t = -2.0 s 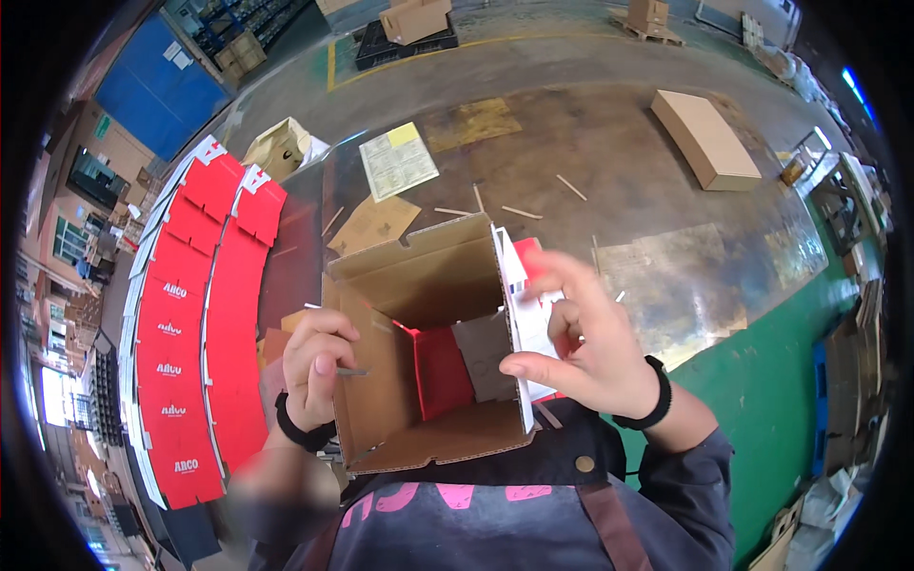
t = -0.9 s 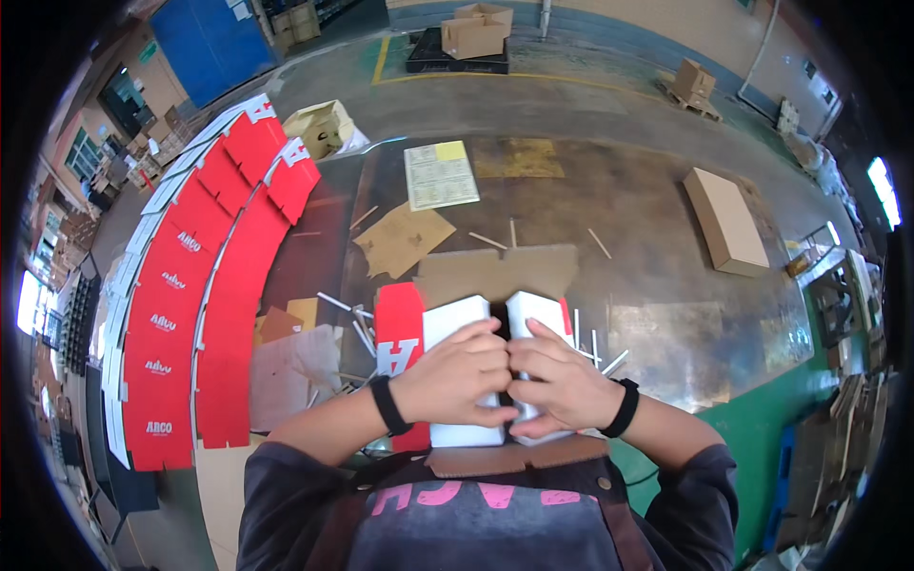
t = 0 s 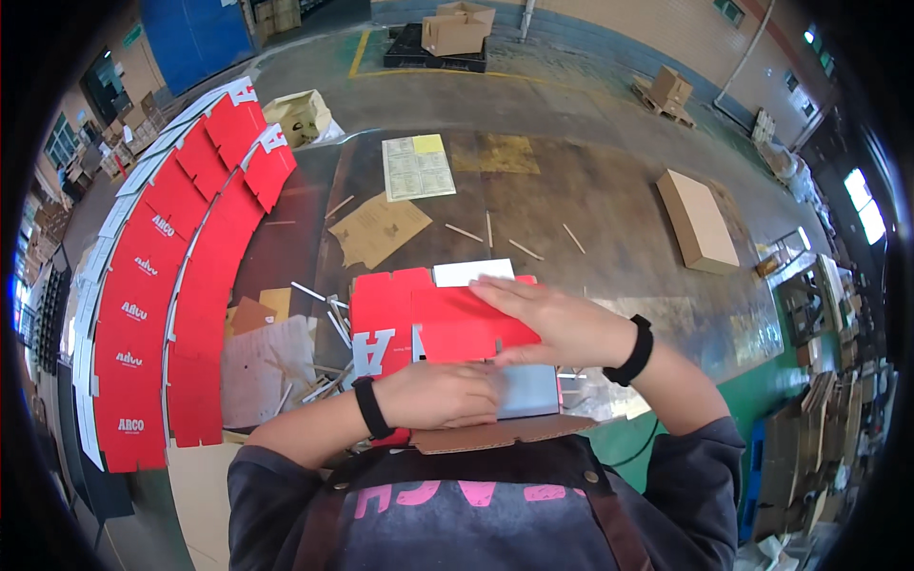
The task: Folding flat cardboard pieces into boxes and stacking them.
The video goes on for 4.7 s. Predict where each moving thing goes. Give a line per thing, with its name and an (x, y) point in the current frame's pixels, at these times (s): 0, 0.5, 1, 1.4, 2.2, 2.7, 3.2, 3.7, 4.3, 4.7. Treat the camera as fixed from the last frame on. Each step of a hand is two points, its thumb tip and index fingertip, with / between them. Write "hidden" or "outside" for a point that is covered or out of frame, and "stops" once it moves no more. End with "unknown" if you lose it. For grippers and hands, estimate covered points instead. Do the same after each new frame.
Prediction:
red and white ARCO cardboard box: (483, 364) (480, 363) (486, 362) (479, 361) (456, 363) (449, 363) (445, 358) (283, 268) (268, 291) (268, 291)
red and white ARCO cardboard box: (393, 335) (393, 335) (393, 335) (393, 335) (393, 335) (393, 335) (393, 335) (393, 335) (456, 346) (460, 334)
left hand: (488, 417)/(493, 408) (439, 453)/(445, 412) (440, 408)/(446, 365) (439, 356)/(426, 314) (380, 378)/(369, 330) (366, 377)/(374, 368) (373, 377)/(376, 370) (243, 324)/(236, 316) (347, 384)/(341, 382) (364, 362)/(360, 350)
right hand: (500, 358)/(474, 294) (559, 451)/(535, 399) (545, 400)/(531, 373) (534, 360)/(533, 344) (531, 379)/(530, 341) (529, 366)/(525, 362) (521, 360)/(516, 351) (579, 360)/(577, 361) (529, 355)/(534, 347) (519, 337)/(535, 329)

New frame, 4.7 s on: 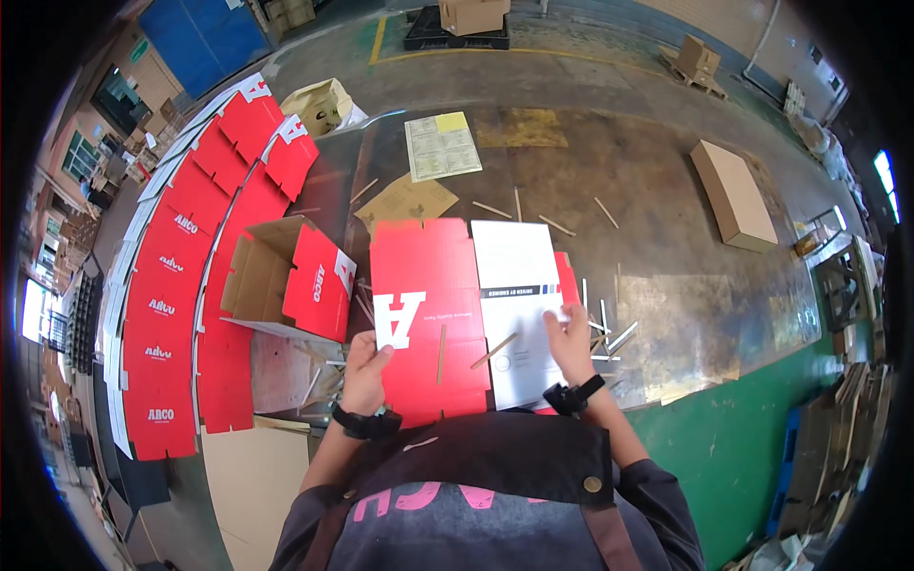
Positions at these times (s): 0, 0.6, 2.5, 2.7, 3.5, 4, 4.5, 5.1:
red and white ARCO cardboard box: (474, 317) (466, 327) (441, 347) (450, 353) (467, 349) (471, 353) (473, 365) (488, 352)
left hand: (388, 347)/(384, 335) (428, 395)/(462, 338) (363, 384)/(359, 369) (355, 356)/(344, 340) (469, 389)/(479, 351) (459, 413)/(497, 397) (470, 425)/(495, 416) (401, 402)/(405, 392)
right hand: (547, 316)/(564, 307) (480, 262)/(498, 194) (514, 304)/(542, 301) (515, 302)/(550, 305) (467, 393)/(466, 331) (456, 319)/(439, 270) (468, 363)/(435, 315) (536, 409)/(520, 371)

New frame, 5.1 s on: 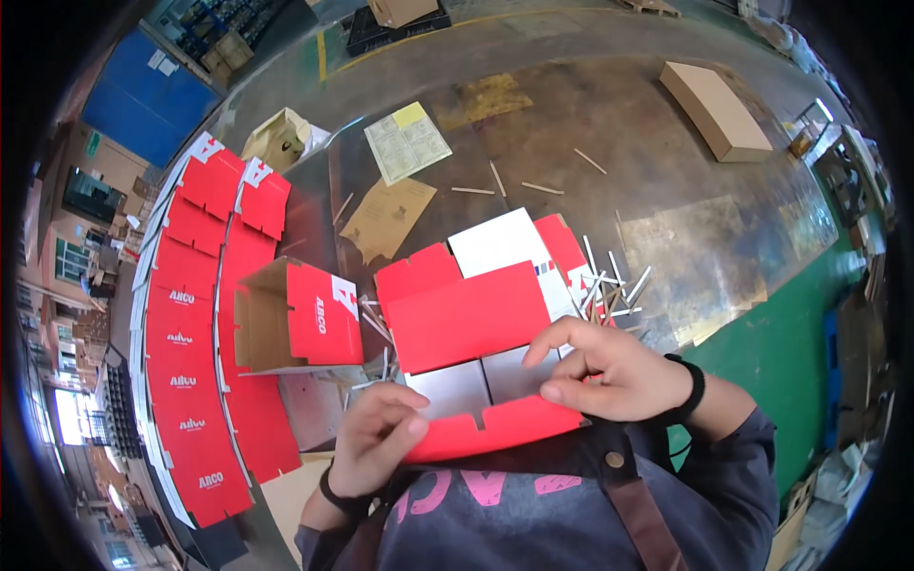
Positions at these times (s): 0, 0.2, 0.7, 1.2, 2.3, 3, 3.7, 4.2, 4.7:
red and white ARCO cardboard box: (478, 364) (477, 360) (475, 353) (477, 355) (476, 355) (238, 276) (256, 309) stops
red and white ARCO cardboard box: (478, 253) (478, 253) (478, 253) (478, 253) (478, 253) (478, 253) (478, 253) (482, 317) (471, 329)
left hand: (418, 423)/(421, 410) (432, 446)/(432, 416) (434, 379)/(421, 350) (415, 384)/(393, 346) (405, 397)/(390, 370) (296, 373)/(277, 369) (310, 386)/(286, 383) (421, 349)/(420, 347) (344, 361)/(381, 332)
right hand: (552, 401)/(528, 365) (566, 403)/(546, 390) (538, 328)/(547, 309) (551, 328)/(553, 288) (574, 377)/(538, 350) (291, 230)/(279, 235) (316, 251)/(285, 237) (552, 293)/(576, 271) (524, 240)/(555, 162)

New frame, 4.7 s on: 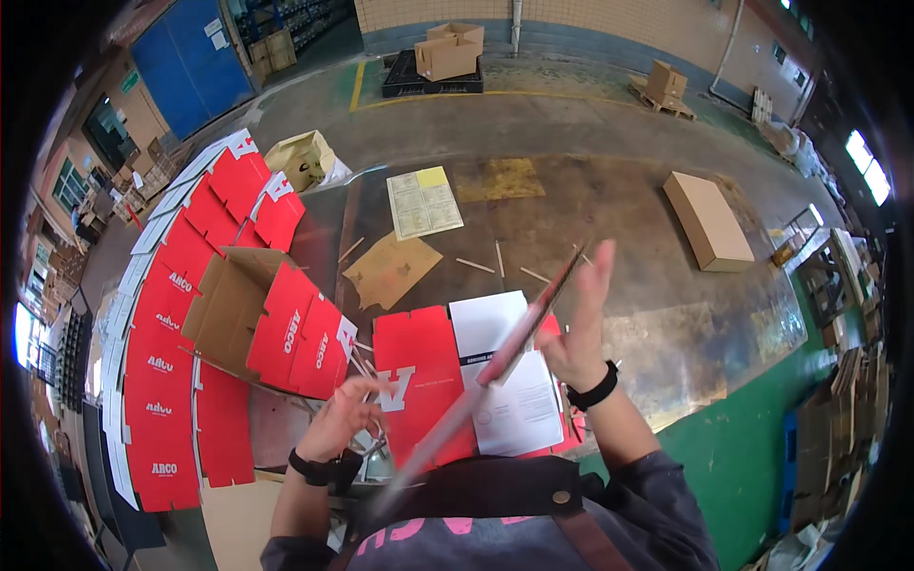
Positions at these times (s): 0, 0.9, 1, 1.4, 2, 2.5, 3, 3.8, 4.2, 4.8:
red and white ARCO cardboard box: (478, 385) (445, 394) (453, 394) (454, 401) (473, 407) (465, 411) (465, 409) (466, 422) (468, 408) (460, 405)
left hand: (346, 388)/(382, 371) (342, 424)/(378, 412) (349, 430)/(361, 406) (378, 375)/(375, 368) (401, 486)/(422, 428) (471, 447)/(465, 435) (475, 474)/(492, 443) (461, 481)/(477, 465) (431, 469)/(419, 436) (418, 415)/(388, 365)
right hand: (532, 321)/(573, 262) (539, 366)/(539, 343) (531, 392)/(552, 381) (503, 397)/(514, 389) (539, 405)/(530, 378) (483, 456)/(489, 414) (500, 429)/(488, 385) (478, 443)/(451, 388) (525, 435)/(517, 415) (521, 390)/(530, 371)

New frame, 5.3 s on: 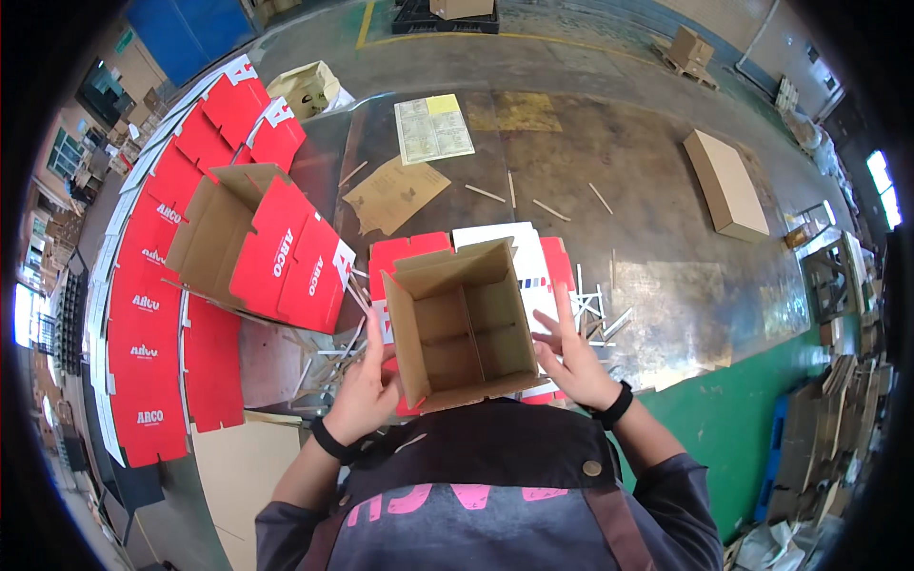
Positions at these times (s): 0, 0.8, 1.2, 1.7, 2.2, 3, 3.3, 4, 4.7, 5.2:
red and white ARCO cardboard box: (458, 328) (464, 307) (467, 305) (449, 236) (202, 185) (199, 224) stops
red and white ARCO cardboard box: (478, 240) (478, 240) (478, 240) (478, 240) (478, 240) (478, 240) (440, 312) (732, 212) (343, 289) (382, 342)
left hand: (399, 367)/(377, 310) (384, 339)/(392, 328) (384, 335)/(392, 325) (366, 360)/(359, 329) (220, 289)/(205, 291) (419, 310)/(399, 308) (385, 316)/(381, 314) (428, 392)/(469, 384) (456, 338)/(491, 325) (455, 345)/(423, 318)
right hand: (539, 340)/(555, 286) (542, 303)/(532, 295) (573, 305)/(558, 264) (567, 285)/(568, 272) (306, 99)/(286, 105) (551, 295)/(563, 297) (549, 299)/(560, 297) (481, 251)/(487, 231) (481, 269)/(485, 215) (511, 210)/(521, 190)

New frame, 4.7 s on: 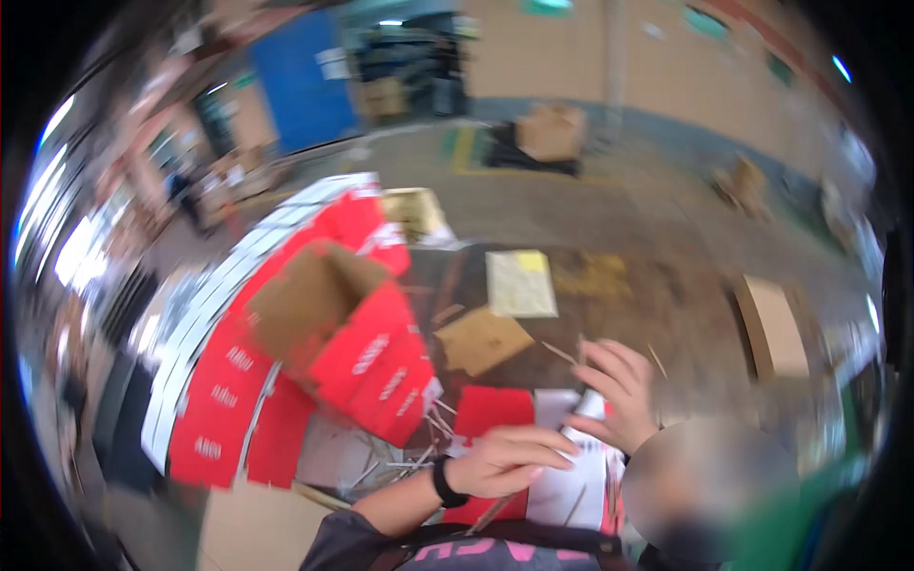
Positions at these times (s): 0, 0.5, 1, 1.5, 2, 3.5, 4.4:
red and white ARCO cardboard box: (557, 443) (496, 472) (490, 480) (528, 466) (538, 459) (529, 461) (531, 473)
left hand: (540, 469)/(566, 464) (541, 473)/(517, 450) (480, 418)/(466, 420) (461, 445)/(452, 441) (423, 462)/(431, 434) (535, 514)/(563, 497) (491, 514)/(497, 499)
right hand: (566, 423)/(579, 385) (599, 384)/(608, 366) (582, 488)/(613, 467) (601, 456)/(617, 435) (623, 465)/(626, 445) (551, 427)/(546, 381) (574, 521)/(573, 499)

